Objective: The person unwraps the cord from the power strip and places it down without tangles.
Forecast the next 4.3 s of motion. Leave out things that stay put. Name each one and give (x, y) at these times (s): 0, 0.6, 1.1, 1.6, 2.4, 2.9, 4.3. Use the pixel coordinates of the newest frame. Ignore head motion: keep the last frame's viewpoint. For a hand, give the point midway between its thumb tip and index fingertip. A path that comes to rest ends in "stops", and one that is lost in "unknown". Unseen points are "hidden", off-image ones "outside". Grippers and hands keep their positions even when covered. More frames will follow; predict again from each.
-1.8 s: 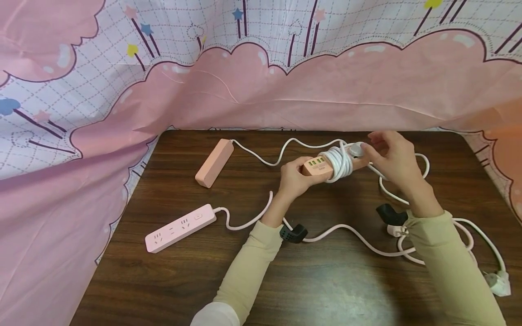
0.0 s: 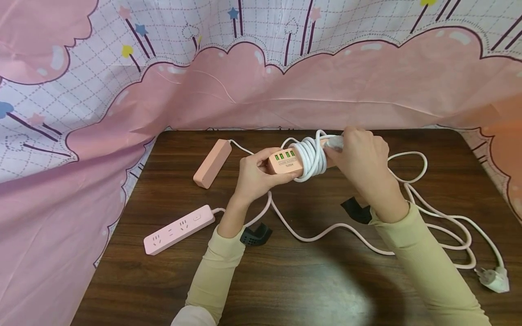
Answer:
peach USB power strip with white cord: (309, 158) (308, 158) (311, 160) (312, 167) (314, 169) (313, 171) (280, 143)
left hand: (292, 164) (293, 165) (296, 166) (297, 171) (301, 174) (298, 176) (262, 152)
right hand: (338, 149) (336, 146) (337, 147) (337, 155) (338, 159) (335, 162) (380, 199)

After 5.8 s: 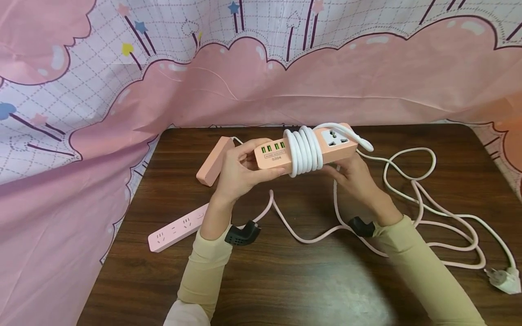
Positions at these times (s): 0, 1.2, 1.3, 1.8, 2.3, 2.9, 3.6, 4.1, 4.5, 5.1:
peach USB power strip with white cord: (305, 149) (305, 164) (305, 166) (291, 155) (281, 139) (281, 138) (284, 139) (285, 143) (287, 145) (288, 152)
left hand: (281, 158) (279, 168) (280, 170) (272, 162) (261, 151) (259, 150) (262, 152) (263, 153) (263, 156) (266, 159)
right hand: (326, 164) (368, 143) (378, 132) (420, 149) (390, 193) (393, 209) (379, 203) (326, 171) (330, 161) (367, 130)

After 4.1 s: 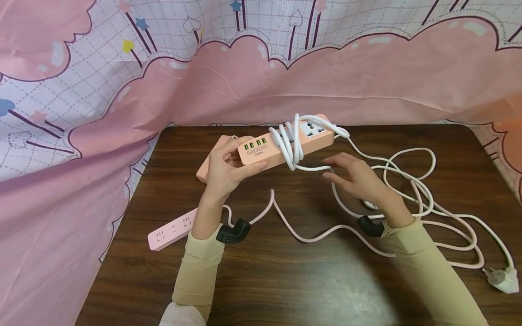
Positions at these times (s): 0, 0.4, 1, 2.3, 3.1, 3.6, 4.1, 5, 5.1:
peach USB power strip with white cord: (287, 142) (289, 145) (289, 151) (285, 146) (228, 130) (218, 126) (225, 127) (241, 133) (244, 134)
left hand: (264, 153) (265, 155) (267, 159) (261, 156) (211, 143) (201, 141) (207, 144) (219, 148) (222, 149)
right hand: (327, 171) (332, 161) (369, 130) (403, 114) (437, 157) (442, 189) unknown

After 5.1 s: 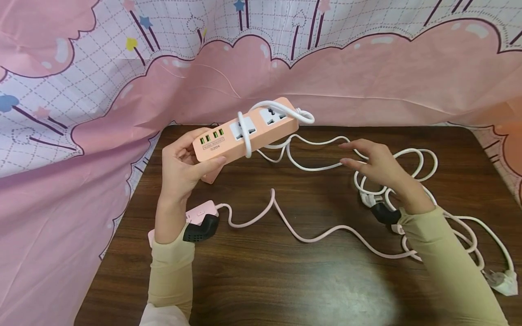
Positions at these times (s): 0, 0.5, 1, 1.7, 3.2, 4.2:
peach USB power strip with white cord: (246, 132) (258, 137) (254, 135) (264, 150) (227, 159) (183, 192)
left hand: (224, 147) (233, 151) (230, 150) (238, 159) (209, 167) (173, 195)
right hand: (344, 154) (297, 152) (299, 157) (338, 118) (421, 118) (410, 171)

